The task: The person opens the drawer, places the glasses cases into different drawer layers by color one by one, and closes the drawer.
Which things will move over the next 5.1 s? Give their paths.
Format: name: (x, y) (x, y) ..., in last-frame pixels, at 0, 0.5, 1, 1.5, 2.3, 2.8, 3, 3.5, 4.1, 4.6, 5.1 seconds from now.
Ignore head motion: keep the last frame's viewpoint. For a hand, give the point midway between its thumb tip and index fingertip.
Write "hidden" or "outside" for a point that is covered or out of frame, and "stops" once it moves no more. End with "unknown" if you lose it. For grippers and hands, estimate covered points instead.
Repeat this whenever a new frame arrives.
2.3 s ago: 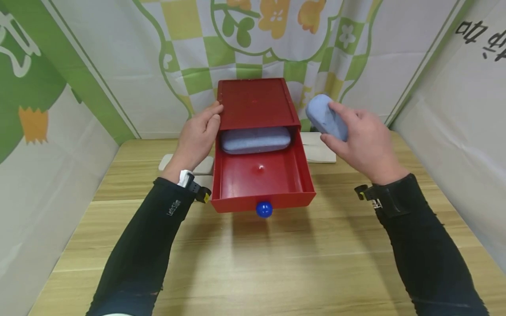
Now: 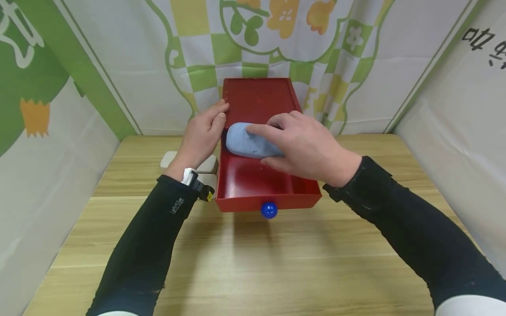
light blue glasses case: (263, 142) (261, 149) (260, 153) (259, 158) (259, 163) (260, 162) stops
right hand: (249, 147) (248, 155) (246, 160) (246, 164) (246, 169) (246, 169) (246, 169) (247, 169) stops

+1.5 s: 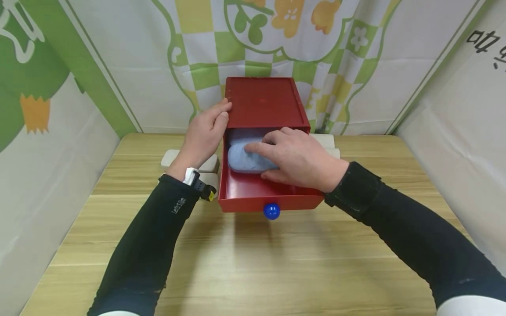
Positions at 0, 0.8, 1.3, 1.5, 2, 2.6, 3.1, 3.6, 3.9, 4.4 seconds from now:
light blue glasses case: (263, 158) (263, 163) (264, 162) (265, 163) (266, 163) (266, 163) (267, 163) (273, 164) stops

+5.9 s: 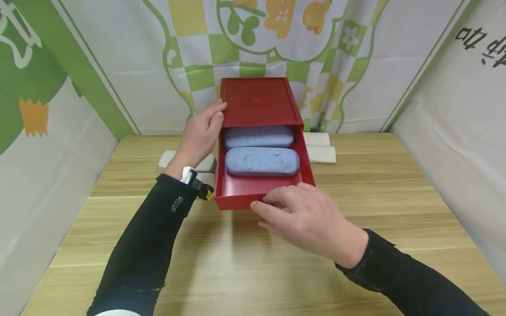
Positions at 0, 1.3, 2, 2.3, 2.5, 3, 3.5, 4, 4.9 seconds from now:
red drawer with blue knob: (265, 174) (264, 172) (262, 165) (263, 160) (263, 159) (262, 157) (262, 156) (263, 155) (262, 148)
right hand: (251, 214) (254, 205) (253, 191) (254, 184) (253, 181) (253, 178) (253, 176) (253, 173) (252, 164)

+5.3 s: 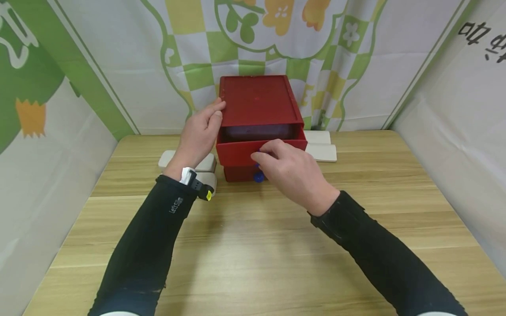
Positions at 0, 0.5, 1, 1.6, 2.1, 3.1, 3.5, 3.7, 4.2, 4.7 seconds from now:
right hand: (250, 160) (250, 156) (250, 151) (249, 148) (249, 146) (248, 145) (248, 146) (248, 148) (251, 154) (250, 163)

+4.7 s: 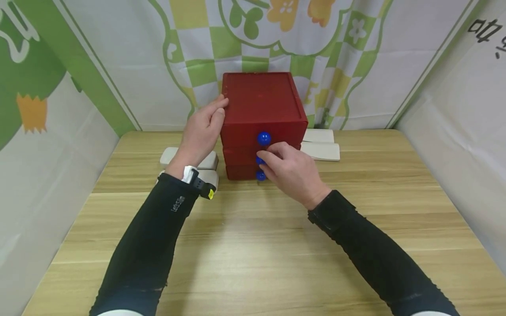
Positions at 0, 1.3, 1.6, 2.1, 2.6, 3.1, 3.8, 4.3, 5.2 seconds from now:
red drawer with blue knob: (262, 157) (262, 157) (261, 157) (261, 157) (261, 159) (262, 163) (262, 165) (263, 168) (265, 171)
right hand: (253, 161) (252, 162) (251, 163) (251, 163) (251, 168) (251, 173) (252, 181) (253, 187) (255, 194)

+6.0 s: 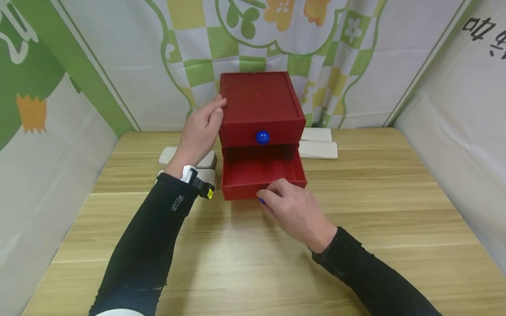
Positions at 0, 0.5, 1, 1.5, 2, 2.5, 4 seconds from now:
red drawer with blue knob: (263, 173) (263, 176) (264, 178) (264, 179) stops
right hand: (253, 201) (254, 207) (254, 211) (255, 214) (255, 216) stops

